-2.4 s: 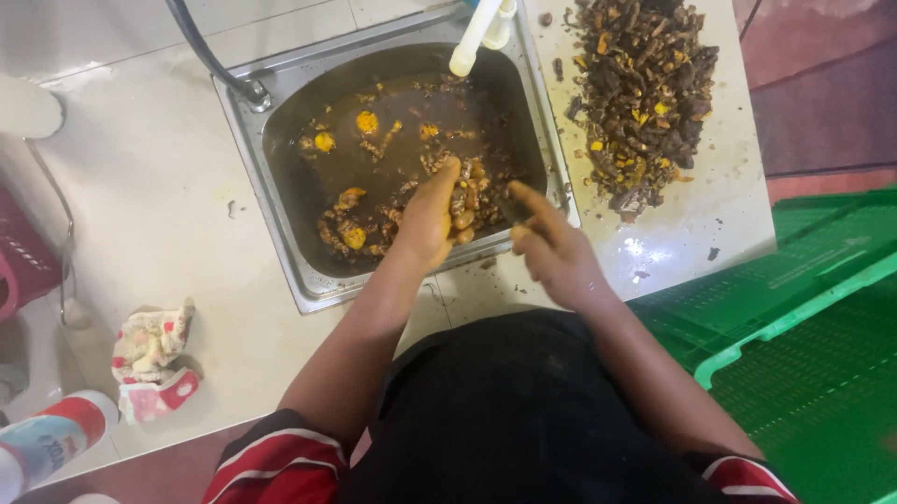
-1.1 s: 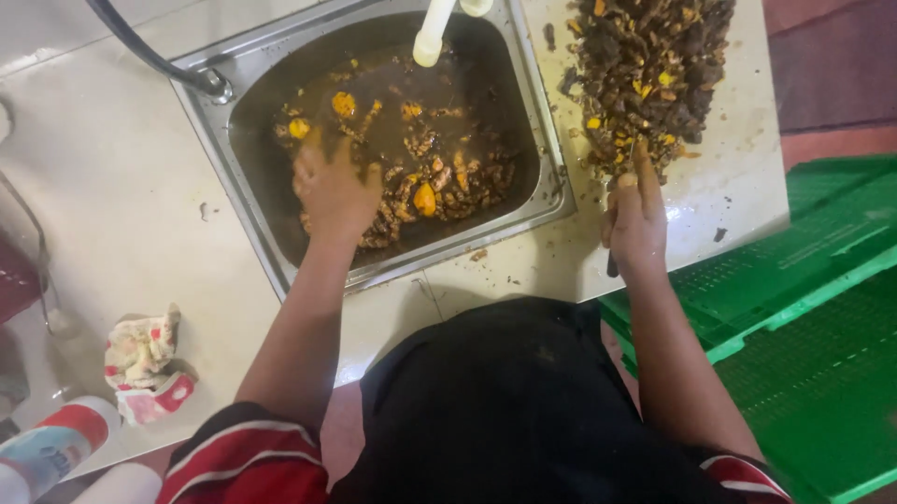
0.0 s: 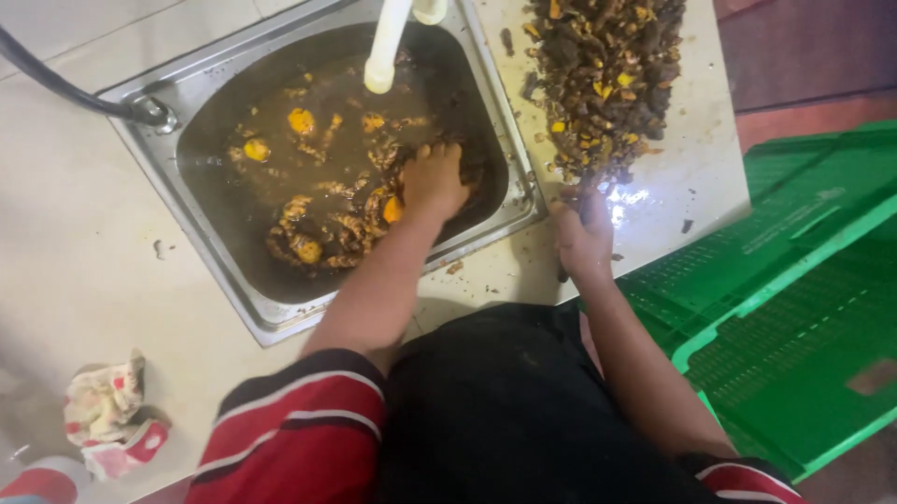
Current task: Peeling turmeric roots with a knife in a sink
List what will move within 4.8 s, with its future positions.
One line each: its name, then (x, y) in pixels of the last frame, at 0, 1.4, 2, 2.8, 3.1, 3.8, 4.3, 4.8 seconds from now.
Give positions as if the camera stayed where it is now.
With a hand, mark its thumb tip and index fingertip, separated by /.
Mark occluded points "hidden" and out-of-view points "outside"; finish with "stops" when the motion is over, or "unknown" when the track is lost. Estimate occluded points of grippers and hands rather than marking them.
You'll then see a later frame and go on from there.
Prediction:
small dark-handled knife: (563, 258) (448, 269) (471, 262) (461, 251) (458, 247) (472, 235) (467, 241) (462, 248)
knobby turmeric root: hidden (439, 242) (453, 250) (445, 215) (449, 214) (460, 215) (442, 216) (452, 210)
left hand: (472, 189)/(456, 165) (434, 198)/(483, 219) (451, 211)/(472, 237) (415, 177)/(471, 202) (436, 183)/(450, 170) (440, 199)/(468, 193) (428, 176)/(454, 210) (450, 183)/(459, 194)
right hand: (561, 207)/(565, 192) (461, 287)/(450, 237) (486, 280)/(474, 242) (566, 204)/(583, 151) (463, 269)/(459, 214) (478, 253)/(474, 223) (590, 195)/(594, 161) (465, 264)/(464, 203)

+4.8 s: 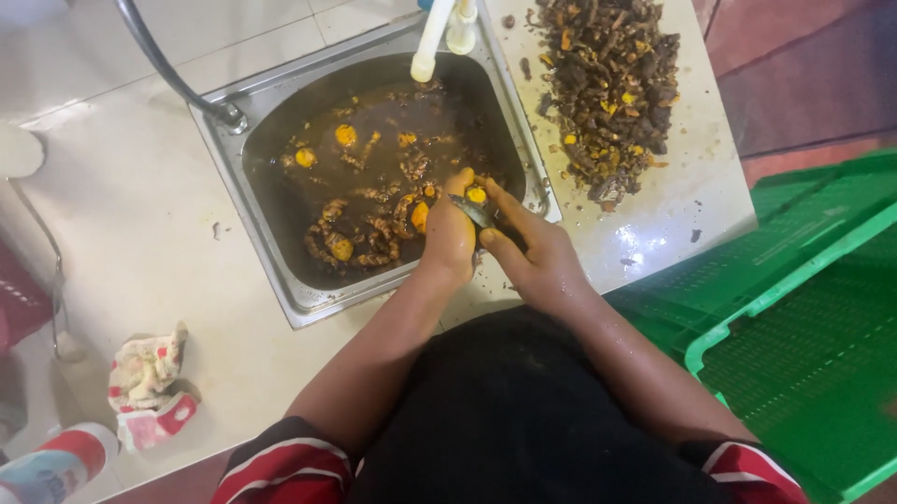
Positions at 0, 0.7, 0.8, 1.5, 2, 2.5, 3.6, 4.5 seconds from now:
small dark-handled knife: (484, 220) (506, 216) (509, 215) (496, 221) (487, 225) (485, 226) (505, 238) (501, 225)
knobby turmeric root: (475, 197) (470, 202) (468, 200) (470, 196) (479, 201) (477, 205) (480, 226) (483, 201)
left hand: (475, 172)/(482, 184) (460, 165)/(479, 198) (454, 160)/(484, 191) (455, 157)/(484, 181) (467, 162)/(492, 182) (463, 165)/(491, 190) (491, 174)/(497, 216) (479, 170)/(499, 192)
right hand: (486, 233)/(487, 181) (511, 230)/(501, 182) (519, 230)/(509, 181) (571, 204)/(593, 158) (491, 237)/(493, 182) (492, 241)/(492, 200) (504, 250)/(495, 212) (505, 243)/(501, 190)

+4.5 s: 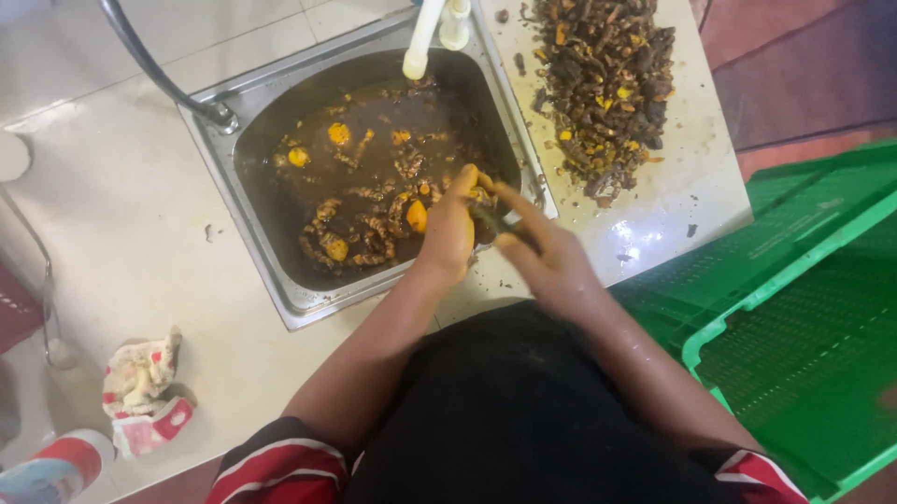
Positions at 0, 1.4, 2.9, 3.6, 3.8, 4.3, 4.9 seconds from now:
right hand: (502, 241)/(497, 188) (536, 216)/(542, 174) (605, 198)/(609, 152) (496, 250)/(494, 195) (490, 235)/(486, 178) (496, 237)/(486, 198) (520, 231)/(502, 185)

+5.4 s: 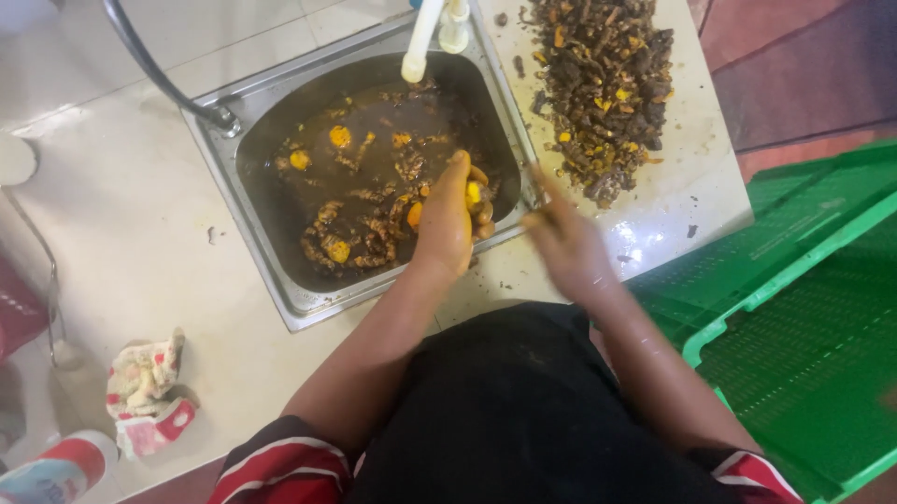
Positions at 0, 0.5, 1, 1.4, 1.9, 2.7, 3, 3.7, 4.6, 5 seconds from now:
small dark-handled knife: hidden (483, 220) (497, 215) (601, 251) (485, 222) (485, 230) (488, 227) (592, 256) (486, 218) (487, 219)
knobby turmeric root: (474, 195) (471, 197) (480, 206) (475, 200) (479, 199) (473, 208) (473, 213) (469, 187) (475, 191) (473, 195)
left hand: (461, 153)/(483, 181) (469, 162)/(479, 188) (474, 172)/(493, 198) (466, 156)/(484, 184) (474, 162)/(479, 177) (477, 175)/(484, 200) (475, 172)/(482, 192) (447, 144)/(476, 175) (471, 157)/(480, 175) (463, 162)/(477, 180)
right hand: (526, 217)/(532, 168) (490, 236)/(483, 192) (502, 228)/(497, 206) (591, 185)/(602, 172) (495, 239)/(492, 188) (489, 246)/(485, 212) (497, 240)/(489, 204) (582, 187)/(602, 150) (491, 234)/(492, 184) (491, 235)/(487, 190)

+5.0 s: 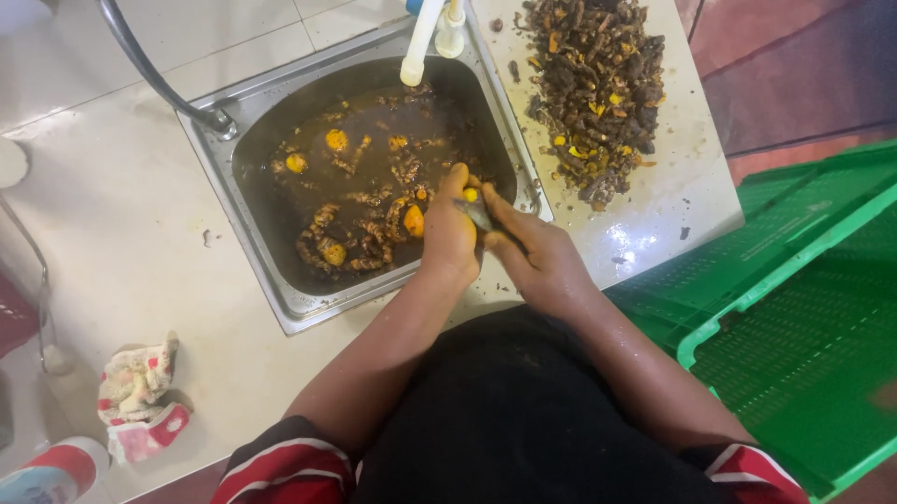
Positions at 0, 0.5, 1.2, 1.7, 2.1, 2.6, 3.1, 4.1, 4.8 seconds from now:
small dark-handled knife: (485, 221) (484, 224) (490, 232) (502, 229) (605, 261) (488, 219) (489, 223) (590, 262) (490, 221)
knobby turmeric root: (471, 197) (470, 198) (476, 204) (482, 220) (471, 198) (478, 193) (474, 201) stops
left hand: (460, 165)/(474, 183) (468, 162)/(473, 183) (474, 164)/(476, 189) (487, 176)/(493, 203) (464, 157)/(498, 183) (474, 154)/(488, 178) (470, 160)/(487, 188) (479, 173)/(496, 179) (477, 163)/(498, 193)
right hand: (489, 237)/(485, 192) (492, 244)/(486, 198) (496, 248)/(492, 199) (509, 243)/(498, 202) (594, 193)/(613, 154) (493, 234)/(488, 179) (495, 240)/(487, 200) (585, 195)/(589, 153) (496, 238)/(486, 185)

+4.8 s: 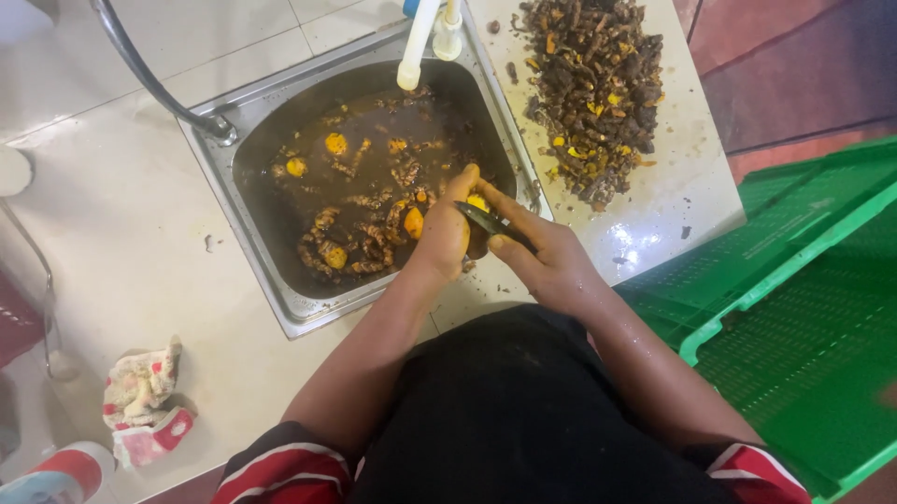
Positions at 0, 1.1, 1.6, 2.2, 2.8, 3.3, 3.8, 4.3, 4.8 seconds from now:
small dark-handled knife: (488, 223) (504, 232) (501, 238) (505, 238) (601, 256) (482, 221) (481, 223) (479, 224) (507, 220)
knobby turmeric root: (476, 206) (480, 222) (480, 221) (481, 225) (459, 194) (469, 197) (470, 196) (467, 199) (469, 211)
left hand: (475, 164)/(496, 194) (474, 162)/(508, 216) (470, 166)/(508, 214) (464, 175)/(501, 213) (445, 162)/(474, 193) (468, 163)/(479, 186) (453, 172)/(477, 175) (465, 176)/(482, 194) (464, 173)/(493, 214)
right hand: (494, 240)/(484, 186) (514, 252)/(496, 216) (511, 257)/(496, 220) (507, 251)/(494, 214) (604, 199)/(614, 167) (485, 238)/(480, 183) (488, 237)/(483, 183) (485, 241)/(481, 193) (505, 239)/(494, 203)

